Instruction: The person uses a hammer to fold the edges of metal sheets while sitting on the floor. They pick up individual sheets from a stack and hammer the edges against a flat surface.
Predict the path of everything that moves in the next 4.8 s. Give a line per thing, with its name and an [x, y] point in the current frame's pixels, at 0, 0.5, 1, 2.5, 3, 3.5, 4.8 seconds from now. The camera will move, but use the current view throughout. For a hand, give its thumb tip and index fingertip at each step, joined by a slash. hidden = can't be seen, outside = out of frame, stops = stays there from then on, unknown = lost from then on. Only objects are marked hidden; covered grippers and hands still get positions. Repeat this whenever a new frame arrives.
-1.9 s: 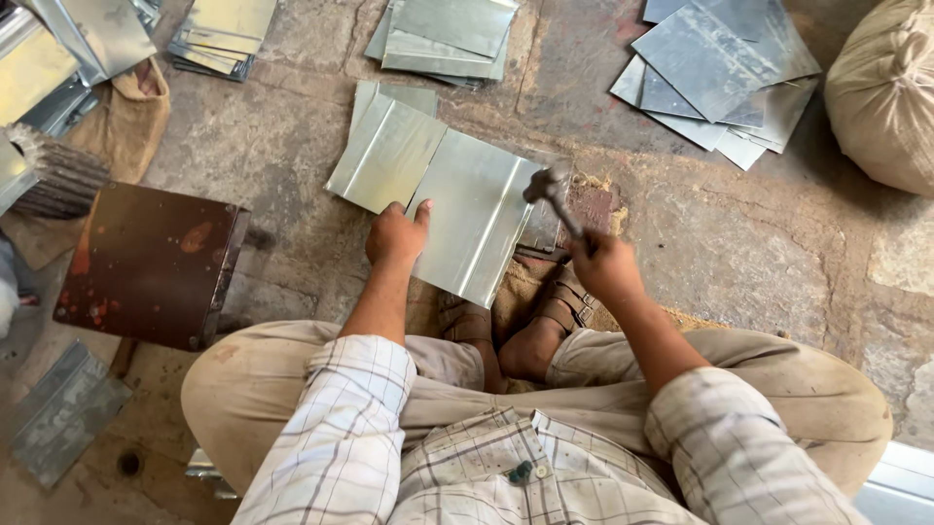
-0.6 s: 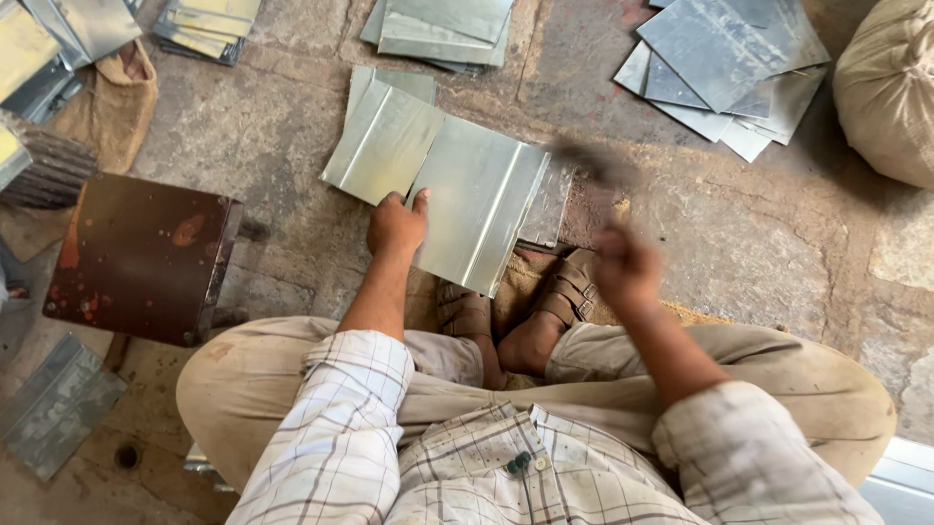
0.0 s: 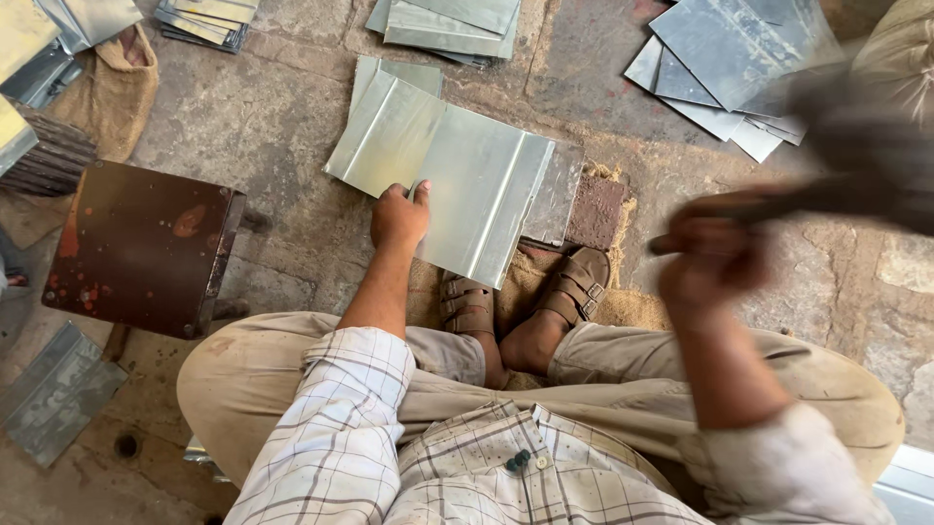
metal hammer: [825, 187] [829, 93] [621, 161] [652, 126] [574, 206] [750, 223] [765, 204]
left hand: [427, 183]/[404, 196] [427, 184]/[406, 195] [429, 185]/[406, 192] [445, 190]/[410, 191] stops
right hand: [704, 217]/[701, 202] [753, 186]/[750, 171] [621, 210]/[627, 200] [665, 203]/[673, 171] [593, 238]/[604, 220] [639, 251]/[635, 238] [667, 239]/[670, 225]

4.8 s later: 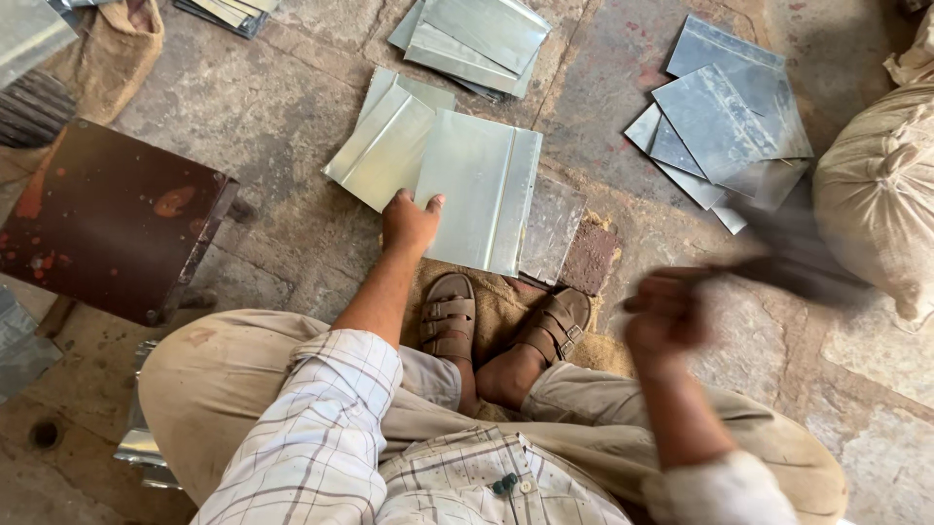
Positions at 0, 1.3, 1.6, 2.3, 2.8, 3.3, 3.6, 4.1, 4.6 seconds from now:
metal hammer: [752, 267] [855, 282] [581, 225] [598, 221] [599, 248] [869, 276] [559, 252] [662, 269] [793, 251]
right hand: [660, 283]/[665, 271] [682, 288]/[682, 274] [587, 271]/[601, 252] [597, 270]/[603, 269] [591, 283]/[593, 265] [679, 296]/[675, 295] [578, 291]/[582, 275] [612, 296]/[613, 281] [701, 302]/[707, 274]

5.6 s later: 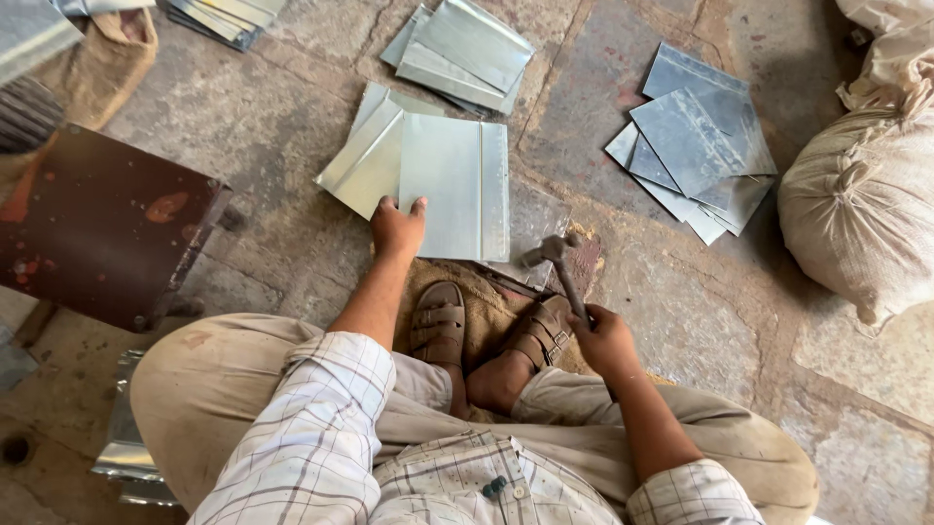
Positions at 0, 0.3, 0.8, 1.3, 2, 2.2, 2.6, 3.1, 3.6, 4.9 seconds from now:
metal hammer: [566, 283] [590, 302] [596, 306] [584, 306] [577, 315] [569, 318] [578, 323] [880, 349] [619, 240] [635, 226]
silver metal sheet with ridge: [454, 188] [476, 184] [548, 193] [487, 170] [493, 209] [483, 207] [476, 203] [465, 199] [472, 197] [478, 197]
left hand: [423, 200]/[399, 206] [437, 190]/[423, 191] [464, 194]/[456, 194] [444, 223]/[441, 205] [425, 198]/[422, 179] [445, 193]/[406, 187] [443, 197]/[410, 187] [454, 202]/[405, 193] [460, 200]/[414, 187] [465, 200]/[417, 187]
right hand: [570, 316]/[576, 319] [582, 307]/[582, 316] [586, 306]/[586, 318] [567, 308]/[569, 321] [575, 314]/[562, 315] [567, 316]/[555, 318] [577, 312]/[569, 316] [848, 351]/[823, 313] [615, 281]/[627, 273] [636, 271]/[644, 263]

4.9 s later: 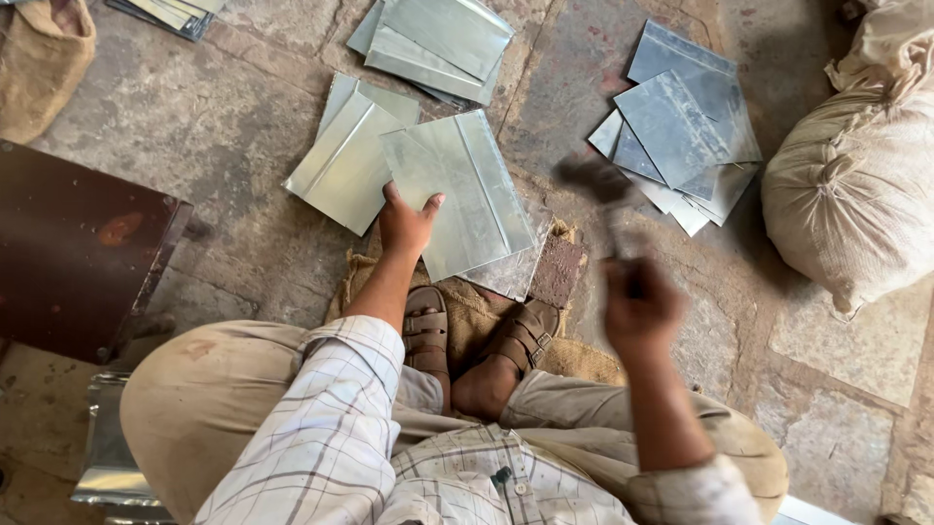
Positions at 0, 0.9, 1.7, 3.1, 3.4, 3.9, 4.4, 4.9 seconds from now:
metal hammer: [613, 226] [789, 356] [536, 272] [558, 254] [800, 284] [645, 212] [551, 245] [540, 265]
silver metal sheet with ridge: [457, 194] [463, 198] [463, 202] [477, 222] [479, 221] [476, 224] [472, 235] [473, 237]
left hand: [443, 198]/[394, 186] [447, 199]/[398, 185] [450, 201]/[402, 183] [456, 213]/[409, 187] [457, 217]/[418, 190] [455, 222]/[416, 196] [456, 228]/[414, 197] [457, 232]/[417, 200]
right hand: [615, 271]/[623, 263] [665, 308]/[661, 290] [557, 289]/[563, 271] [561, 284]/[570, 270] [694, 290]/[698, 275] [632, 267]/[651, 241] [558, 277]/[570, 256] [545, 286]/[553, 266]

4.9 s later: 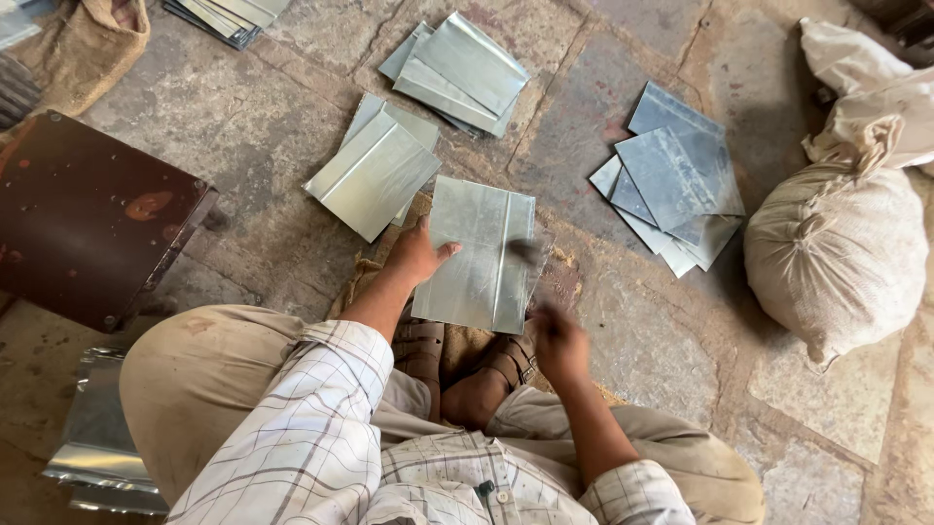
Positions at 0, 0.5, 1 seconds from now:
metal hammer: [540, 284] [764, 373] [803, 230]
right hand: [543, 305]/[552, 286] [652, 336]/[661, 313] [718, 292]/[717, 282]

